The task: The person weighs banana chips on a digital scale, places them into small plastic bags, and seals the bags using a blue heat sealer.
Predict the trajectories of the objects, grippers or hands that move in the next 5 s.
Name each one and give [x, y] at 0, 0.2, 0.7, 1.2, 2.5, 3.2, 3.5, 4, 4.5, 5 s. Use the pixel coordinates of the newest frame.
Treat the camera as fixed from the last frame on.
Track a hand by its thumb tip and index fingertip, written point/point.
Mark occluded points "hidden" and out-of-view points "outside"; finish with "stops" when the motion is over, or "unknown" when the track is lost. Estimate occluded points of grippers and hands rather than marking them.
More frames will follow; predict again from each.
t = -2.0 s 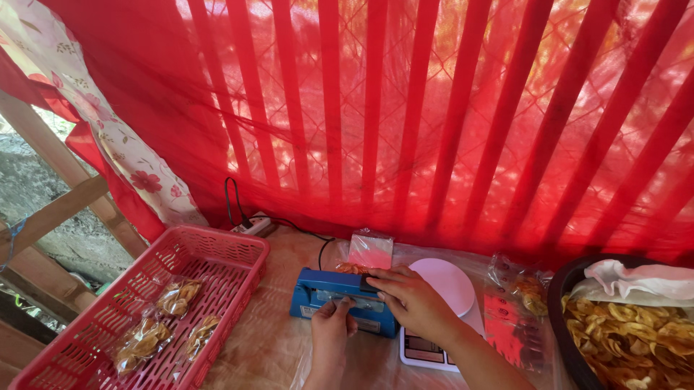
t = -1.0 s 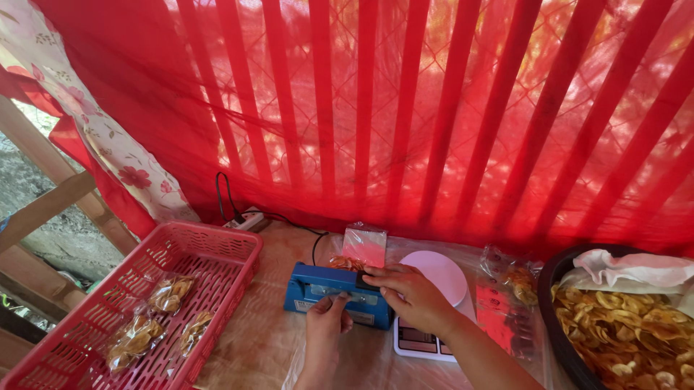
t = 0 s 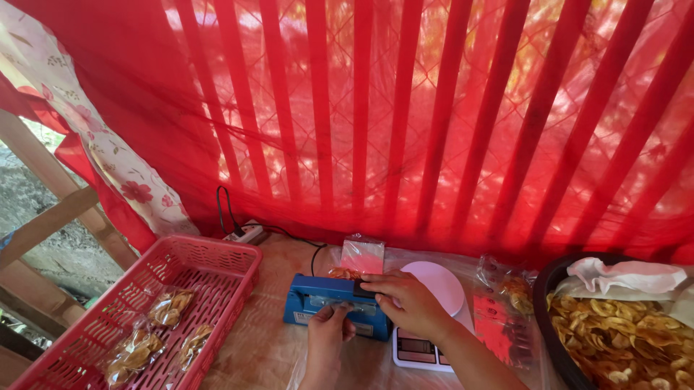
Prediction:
small clear bag of banana chips: [344, 276] [342, 276] [398, 312] [394, 345] [397, 377] [448, 323] [501, 269] stops
small clear plastic bag: hidden hidden hidden hidden hidden hidden hidden hidden [440, 354] [437, 372]
left hand: [345, 305]/[349, 314] [345, 300]/[350, 307] [386, 294]/[395, 302] [375, 320]/[381, 324] [374, 355]/[378, 359] [398, 338]/[393, 320] [419, 350]/[418, 339] [420, 349]/[422, 344] [399, 365]/[416, 342] [411, 368]/[406, 372]
right hand: [379, 299]/[364, 286] [373, 290]/[359, 275] [393, 331]/[399, 286] [405, 335]/[394, 326] [432, 340]/[424, 355] [470, 303]/[462, 296] [541, 250]/[551, 240] [495, 355]/[492, 342] [470, 363]/[461, 357] [487, 357]/[490, 338]

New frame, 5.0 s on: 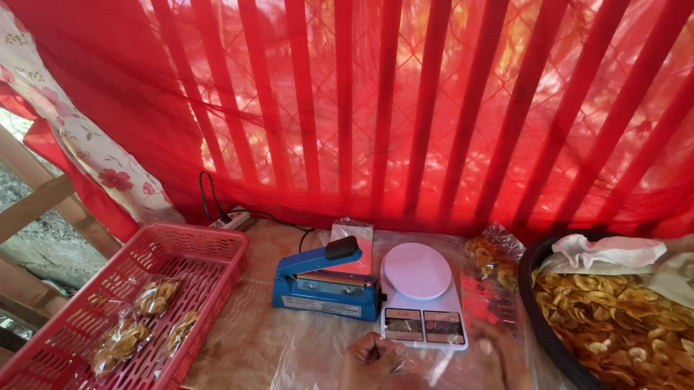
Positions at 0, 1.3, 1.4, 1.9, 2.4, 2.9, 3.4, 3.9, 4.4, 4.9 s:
small clear plastic bag: [425, 350] [447, 330] [448, 328] [448, 320] [446, 306] [457, 302] [458, 299] [438, 294] [447, 299] [450, 299]
left hand: [400, 348]/[395, 351] [429, 337]/[440, 317] [425, 338]/[439, 317] [436, 321]/[443, 311] [434, 301]/[442, 291] [444, 295]/[455, 286] [451, 297]/[455, 275] [425, 283]/[424, 261] [436, 288]/[437, 266] [435, 295]/[438, 272]
right hand: [473, 334]/[476, 316] [562, 330]/[560, 318] [600, 354]/[606, 344] [604, 375]/[598, 344] [588, 348]/[580, 327] [588, 295]/[579, 290] [462, 281]/[453, 268] [582, 365]/[572, 332] [569, 350]/[551, 317] [579, 325]/[572, 304]

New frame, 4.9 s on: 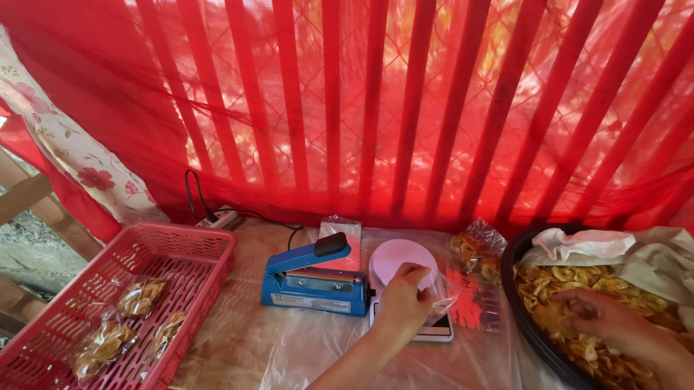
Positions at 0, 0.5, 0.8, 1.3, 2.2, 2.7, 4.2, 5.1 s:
small clear plastic bag: [438, 297] [451, 293] [455, 299] [446, 293] [406, 279] [431, 293] [440, 294] [415, 282]
handful of banana chips: [554, 315] [526, 276] [466, 278] [445, 280] hidden hidden hidden hidden
left hand: [424, 293]/[427, 271] [436, 289]/[440, 269] [443, 296]/[447, 272] [437, 290]/[434, 260] [400, 275]/[403, 252] [420, 280]/[424, 253] [439, 286]/[432, 262] [416, 270]/[414, 243]
right hand: [561, 319]/[554, 299] [536, 277]/[526, 261] [457, 287]/[462, 273] [458, 276]/[449, 259] [527, 286]/[521, 280] [556, 343]/[537, 317] [498, 270]/[498, 257] [586, 345]/[578, 336]

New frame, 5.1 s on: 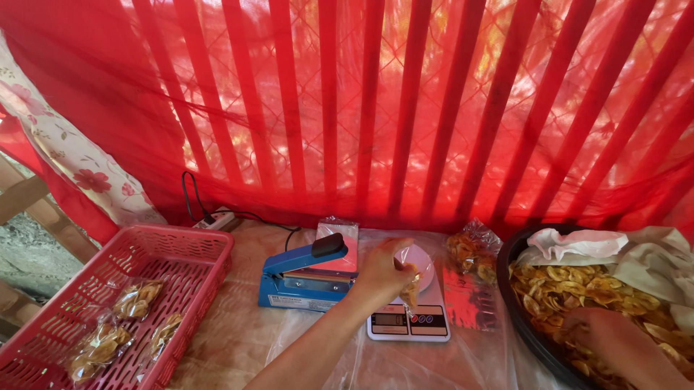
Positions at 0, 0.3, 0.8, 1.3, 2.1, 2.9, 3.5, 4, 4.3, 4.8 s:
small clear plastic bag: [411, 280] [425, 282] [439, 295] [417, 281] [421, 282] [398, 295] [330, 354] [331, 361] [333, 360] [332, 348]
blue heat sealer: [311, 284] [311, 284] [311, 284] [311, 284] [311, 284] [311, 284] [307, 288] [295, 277] [292, 280] [287, 283]
left hand: [412, 268]/[410, 241] [424, 271]/[422, 244] [441, 285]/[436, 256] [415, 264]/[416, 242] [415, 270]/[419, 245] [390, 286]/[394, 261] [319, 362]/[324, 330] [316, 371]/[318, 341] [315, 369]/[319, 334] [316, 344]/[312, 315]
right hand: [579, 340]/[572, 331] [557, 280]/[554, 278] [447, 262]/[444, 247] [545, 331]/[541, 319] [539, 294]/[539, 284] [407, 260]/[406, 235] [344, 321]/[347, 269] [314, 304]/[345, 255] [305, 305]/[337, 261] [306, 312]/[325, 267]

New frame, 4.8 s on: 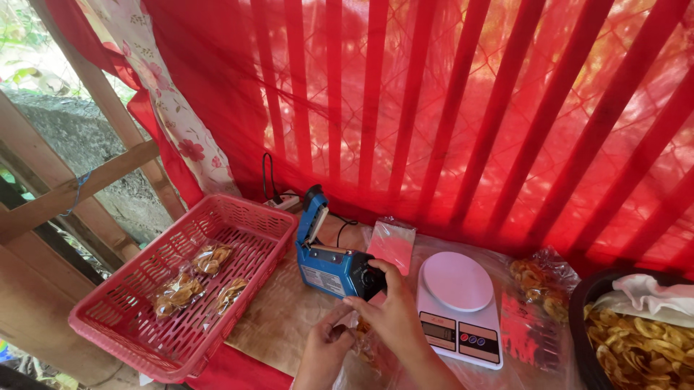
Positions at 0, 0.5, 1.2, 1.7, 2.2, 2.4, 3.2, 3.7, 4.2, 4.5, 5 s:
small clear plastic bag: [367, 341] [365, 343] [362, 344] [370, 353] [334, 346] [369, 335] [483, 306] [458, 277] stops
blue heat sealer: [335, 266] [337, 268] [336, 269] [343, 268] [353, 288] [351, 281] stops
left hand: [352, 333]/[353, 305] [352, 334]/[356, 308] [351, 337]/[355, 310] [356, 352]/[371, 326] [315, 355]/[327, 313] [354, 334]/[369, 298] [454, 281]/[462, 270] [434, 323]/[445, 292] [426, 305]/[441, 288] [430, 316]/[447, 300] [436, 325]/[445, 289]
right hand: [347, 298]/[373, 261] [373, 291]/[372, 275] [368, 298]/[375, 271] [361, 294]/[383, 247] [387, 324]/[389, 277] [392, 318]/[392, 276] [509, 295]/[507, 286] [496, 298]/[474, 275] [524, 336]/[512, 319] [514, 330]/[506, 315] [465, 301]/[470, 283]

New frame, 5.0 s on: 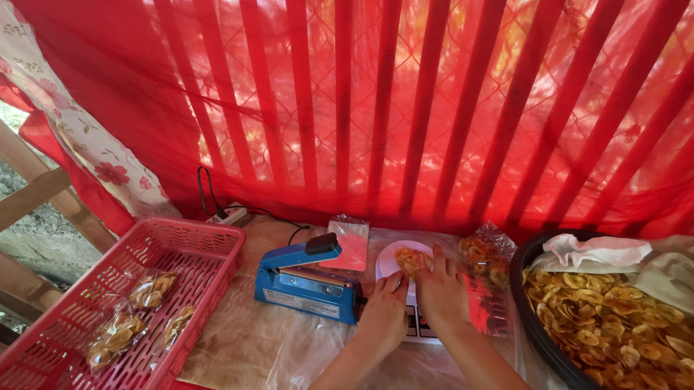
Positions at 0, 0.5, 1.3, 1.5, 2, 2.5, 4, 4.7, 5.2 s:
left hand: [399, 313]/[403, 276] [398, 310]/[405, 273] [394, 306]/[406, 277] [391, 303]/[403, 277] [400, 316]/[418, 294] [399, 307]/[404, 270] [398, 305]/[407, 273] [395, 309]/[407, 277] [389, 300]/[401, 274]
right hand: [422, 285]/[425, 266] [422, 281]/[420, 267] [580, 289]/[591, 278] [550, 293]/[554, 282] [430, 292]/[421, 272] [424, 280]/[426, 272] [604, 322]/[617, 318] [467, 301]/[463, 279] [575, 338]/[570, 333]

